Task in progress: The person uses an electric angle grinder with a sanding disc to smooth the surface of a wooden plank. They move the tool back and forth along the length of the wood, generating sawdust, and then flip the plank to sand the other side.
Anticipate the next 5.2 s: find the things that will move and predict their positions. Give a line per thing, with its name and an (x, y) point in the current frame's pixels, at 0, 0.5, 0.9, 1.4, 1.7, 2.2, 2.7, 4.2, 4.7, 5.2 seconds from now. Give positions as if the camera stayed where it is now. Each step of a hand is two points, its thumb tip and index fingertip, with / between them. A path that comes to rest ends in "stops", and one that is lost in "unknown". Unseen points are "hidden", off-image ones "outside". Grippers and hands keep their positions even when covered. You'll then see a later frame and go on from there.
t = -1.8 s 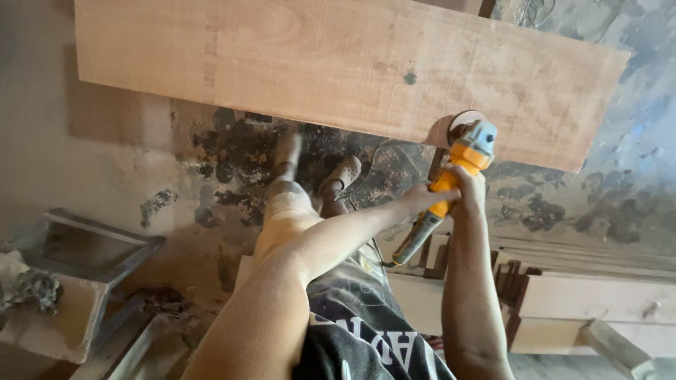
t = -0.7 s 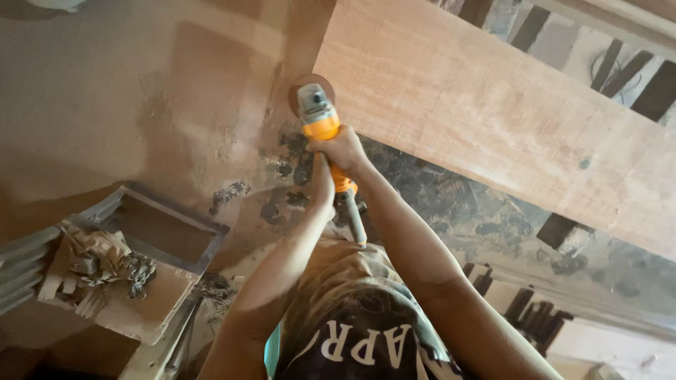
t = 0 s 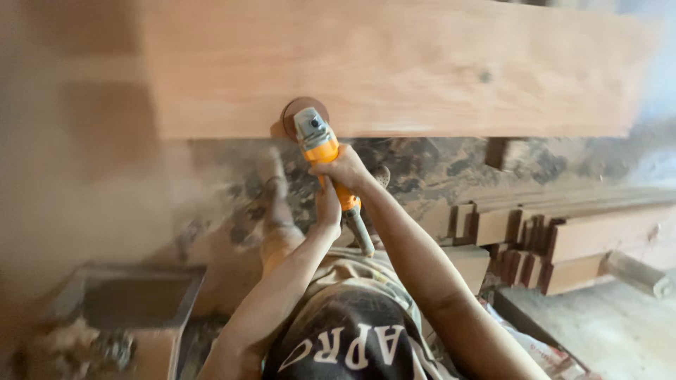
orange angle grinder: (325, 160) (493, 172) (572, 165) (623, 160) (625, 149) (568, 146) (486, 145) (569, 169) (624, 158) (617, 145)
left hand: (323, 176)/(336, 175) (478, 184)/(472, 184) (564, 177)/(550, 187) (626, 173)/(606, 184) (627, 164)/(606, 178) (567, 159)/(552, 169) (483, 159)/(479, 172) (558, 183)/(545, 192) (621, 174)/(602, 187) (613, 161)/(592, 177)
right hand: (312, 171)/(314, 161) (508, 176)/(501, 168) (582, 168)/(577, 159) (624, 161)/(614, 155) (625, 151)/(615, 146) (568, 148)/(560, 143) (481, 151)/(478, 145) (583, 173)/(577, 165) (624, 161)/(615, 159) (616, 147)/(608, 141)

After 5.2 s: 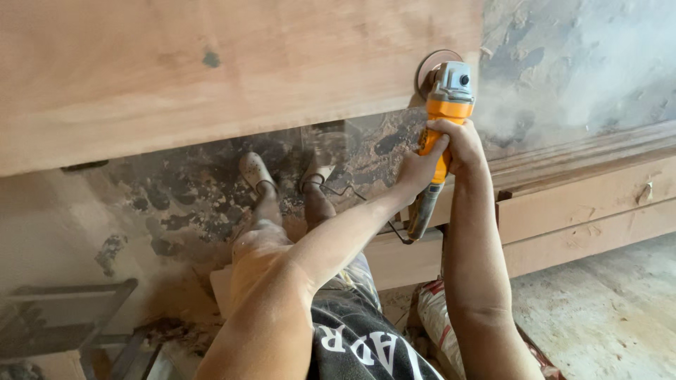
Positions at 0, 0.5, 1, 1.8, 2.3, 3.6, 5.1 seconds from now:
orange angle grinder: (447, 118) (363, 144) (296, 152) (215, 176) (243, 161) (473, 100) (284, 104)
left hand: (444, 141)/(440, 161) (365, 163)/(372, 181) (301, 172)/(316, 186) (227, 188)/(259, 185) (243, 180)/(268, 190) (461, 116)/(466, 140) (276, 124)/(300, 130)
right hand: (434, 123)/(431, 115) (344, 150)/(345, 141) (271, 162)/(275, 156) (186, 198)/(204, 183) (215, 177)/(227, 167) (464, 106)/(463, 98) (263, 116)/(268, 110)

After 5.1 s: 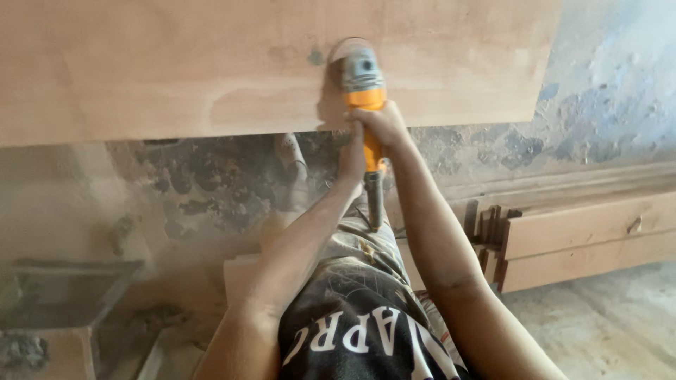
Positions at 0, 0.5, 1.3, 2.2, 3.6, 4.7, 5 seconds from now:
orange angle grinder: (365, 108) (302, 133) (497, 130) (497, 81) (273, 93) (418, 107) (508, 109)
left hand: (355, 124)/(365, 132) (297, 157)/(305, 147) (484, 143)/(478, 160) (486, 97)/(481, 116) (274, 118)/(294, 116) (404, 124)/(404, 122) (498, 123)/(489, 142)
right hand: (351, 116)/(354, 111) (296, 151)/(306, 137) (496, 132)/(493, 127) (493, 81)/(491, 79) (267, 108)/(278, 96) (407, 113)/(409, 107) (500, 111)/(497, 107)

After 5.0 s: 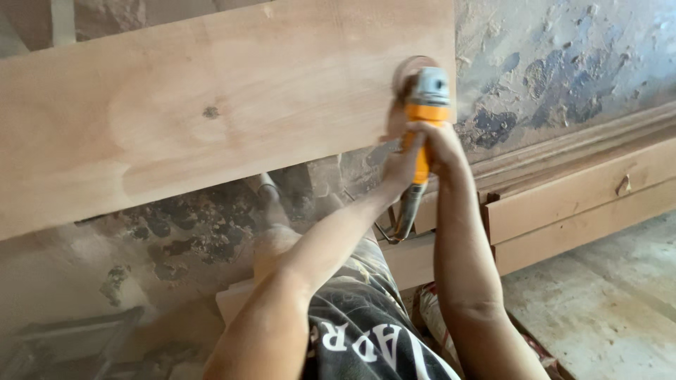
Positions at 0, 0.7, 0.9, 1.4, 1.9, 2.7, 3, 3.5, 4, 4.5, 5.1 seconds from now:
orange angle grinder: (426, 121) (340, 123) (310, 131) (220, 149) (344, 151) (243, 176) (345, 166) (376, 151) (341, 159) (449, 123) (420, 73)
left hand: (418, 137)/(421, 153) (335, 140)/(335, 139) (308, 146)/(319, 147) (215, 170)/(238, 161) (337, 161)/(347, 153) (249, 192)/(263, 183) (339, 178)/(348, 177) (367, 165)/(379, 180) (335, 177)/(341, 171) (438, 138)/(441, 155) (411, 89)/(407, 97)
right hand: (413, 128)/(414, 122) (321, 132)/(322, 125) (289, 141)/(292, 135) (197, 168)/(211, 159) (322, 161)/(327, 151) (230, 198)/(247, 184) (330, 183)/(335, 169) (362, 160)/(365, 153) (332, 176)/(336, 166) (441, 128)/(440, 123) (407, 77)/(407, 75)

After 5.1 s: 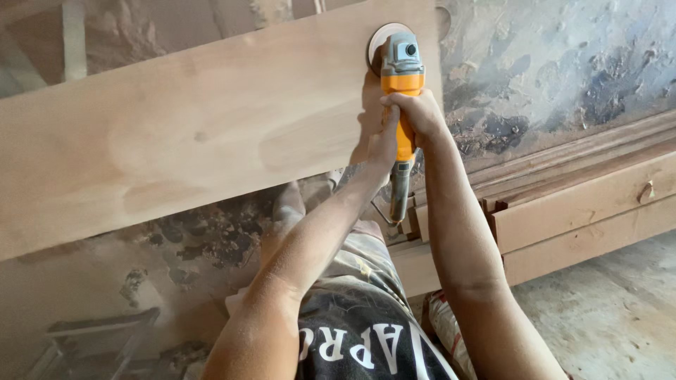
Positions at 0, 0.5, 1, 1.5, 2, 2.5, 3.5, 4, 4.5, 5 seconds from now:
orange angle grinder: (402, 93) (319, 102) (232, 123) (352, 74) (440, 37) (387, 43) (209, 96) (267, 101) (275, 110) (368, 78)
left hand: (394, 109)/(394, 114) (315, 122)/(331, 122) (233, 151)/(254, 139) (346, 99)/(356, 91) (436, 53)/(430, 60) (378, 68)/(395, 86) (211, 118)/(237, 114) (267, 117)/(303, 126) (273, 124)/(304, 120) (362, 102)/(370, 117)
right hand: (387, 100)/(388, 97) (293, 112)/(300, 108) (215, 141)/(235, 131) (341, 85)/(343, 81) (424, 45)/(424, 41) (368, 48)/(369, 47) (184, 114)/(192, 106) (245, 114)/(252, 111) (260, 125)/(270, 118) (349, 84)/(352, 79)

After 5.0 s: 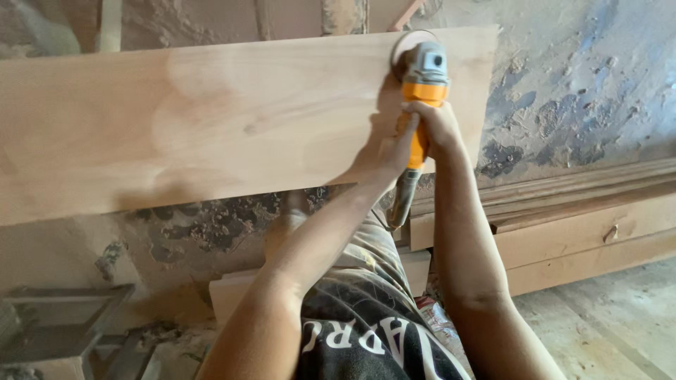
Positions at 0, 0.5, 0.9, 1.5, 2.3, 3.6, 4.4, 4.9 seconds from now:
orange angle grinder: (424, 102) (349, 104) (375, 113) (486, 110) (438, 122) (475, 153) (469, 91) (438, 88)
left hand: (414, 123)/(411, 137) (337, 121)/(352, 116) (362, 129)/(373, 122) (474, 128)/(466, 129) (423, 138)/(427, 131) (460, 164)/(463, 178) (458, 105)/(463, 107) (423, 103)/(432, 111)
right hand: (408, 106)/(409, 101) (331, 114)/(335, 111) (363, 123)/(366, 119) (483, 113)/(481, 109) (435, 131)/(436, 125) (472, 157)/(471, 149) (463, 97)/(462, 92) (431, 93)/(431, 89)

